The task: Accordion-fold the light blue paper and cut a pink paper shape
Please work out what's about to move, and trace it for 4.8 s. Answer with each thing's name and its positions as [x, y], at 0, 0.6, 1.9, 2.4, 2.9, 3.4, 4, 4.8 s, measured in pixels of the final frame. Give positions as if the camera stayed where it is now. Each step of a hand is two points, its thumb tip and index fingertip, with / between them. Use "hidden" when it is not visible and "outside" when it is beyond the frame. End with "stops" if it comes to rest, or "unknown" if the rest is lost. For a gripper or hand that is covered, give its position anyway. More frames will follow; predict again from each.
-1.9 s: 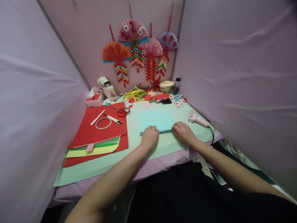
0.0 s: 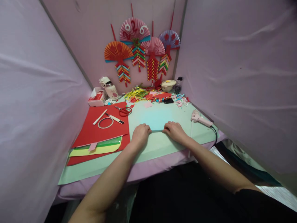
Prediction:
left hand: [150, 130]/[149, 132] [146, 129]/[142, 132] [145, 130]/[140, 132] [145, 130]/[138, 131] [153, 133]/[157, 130] [153, 134]/[157, 131] [152, 136]/[154, 135] [145, 138]/[147, 139]
right hand: [163, 130]/[165, 131] [168, 128]/[172, 130] [170, 128]/[175, 128] [170, 128]/[176, 128] [168, 133]/[160, 129] [167, 134]/[160, 130] [168, 134]/[165, 133] [176, 134]/[175, 134]

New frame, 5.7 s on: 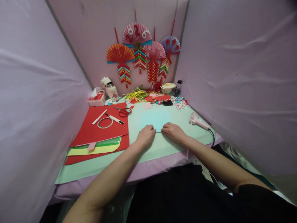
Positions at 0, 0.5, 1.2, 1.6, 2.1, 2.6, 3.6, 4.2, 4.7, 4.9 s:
left hand: [155, 132]/[154, 134] [154, 131]/[154, 133] [154, 127]/[152, 130] [151, 128]/[151, 129] [149, 125]/[147, 127] [146, 123]/[145, 125] [138, 121]/[141, 123] [138, 119]/[140, 121] [151, 126]/[151, 128] [152, 127]/[152, 131]
right hand: [163, 132]/[163, 133] [158, 130]/[159, 132] [158, 126]/[162, 128] [161, 125]/[162, 127] [162, 124]/[167, 125] [167, 122]/[172, 123] [174, 119]/[176, 121] [177, 115]/[180, 119] [159, 115]/[164, 125] [159, 119]/[162, 126]

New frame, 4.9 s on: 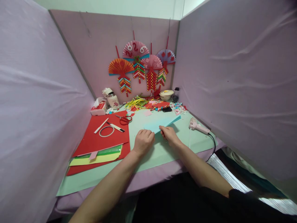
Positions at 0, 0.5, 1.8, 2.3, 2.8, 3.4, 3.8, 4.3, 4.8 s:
light blue paper sheet: [160, 125] [168, 108] [154, 128] stops
left hand: [152, 134]/[152, 138] [156, 138]/[154, 142] [150, 139]/[150, 140] [144, 138]/[143, 139] [142, 137]/[138, 140] [142, 137]/[138, 140] [142, 137]/[138, 140] [142, 138]/[137, 138] [141, 137]/[144, 134]
right hand: [159, 126]/[162, 133] [166, 120]/[166, 122] [160, 138]/[161, 138] [166, 135]/[167, 137] [169, 134]/[173, 136] [169, 135]/[173, 136] stops

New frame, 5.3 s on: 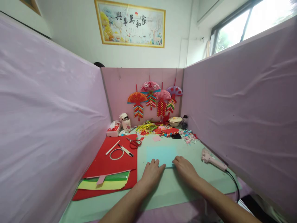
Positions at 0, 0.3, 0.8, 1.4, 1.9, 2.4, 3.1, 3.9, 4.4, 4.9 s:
left hand: [159, 170]/[165, 165] [161, 170]/[165, 166] [163, 171]/[166, 168] [159, 173]/[162, 173] [156, 175]/[159, 175] [153, 175]/[153, 175] [154, 170]/[152, 173] [163, 166]/[163, 166] stops
right hand: [178, 166]/[174, 166] [171, 171]/[168, 169] [171, 171]/[169, 171] [175, 171]/[177, 171] [178, 171]/[179, 171] [178, 172]/[179, 171] [181, 168]/[179, 169] [167, 165]/[167, 164] stops

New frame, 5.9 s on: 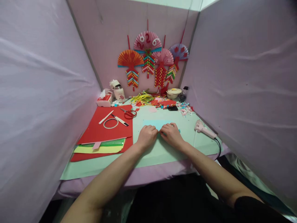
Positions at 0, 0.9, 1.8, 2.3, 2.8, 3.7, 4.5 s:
left hand: [157, 133]/[156, 135] [153, 129]/[151, 130] [151, 128]/[150, 130] [156, 134]/[156, 132] [155, 133]/[155, 135] [152, 132]/[154, 132] [153, 132]/[154, 132]
right hand: [161, 132]/[161, 134] [163, 127]/[163, 129] [166, 126]/[167, 127] [161, 131]/[162, 133] [164, 132]/[166, 134] [173, 132]/[174, 133] [177, 130]/[176, 132]

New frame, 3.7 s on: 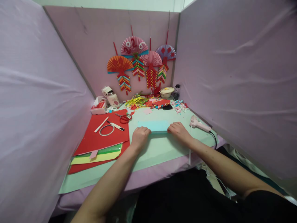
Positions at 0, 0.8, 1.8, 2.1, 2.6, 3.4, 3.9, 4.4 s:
light blue paper sheet: [155, 127] [156, 126] [146, 125] [155, 125] stops
left hand: [148, 133]/[150, 133] [149, 133]/[151, 133] [153, 132]/[151, 133] [152, 135]/[155, 130] [150, 135]/[152, 134] [151, 135]/[151, 137] [146, 134]/[144, 136] [143, 134]/[141, 137]
right hand: [169, 131]/[170, 132] [172, 129]/[172, 131] [158, 132]/[158, 133] [167, 129]/[166, 131] [164, 132]/[163, 131] [158, 134]/[158, 134] [165, 131]/[166, 133] [167, 131]/[169, 132]

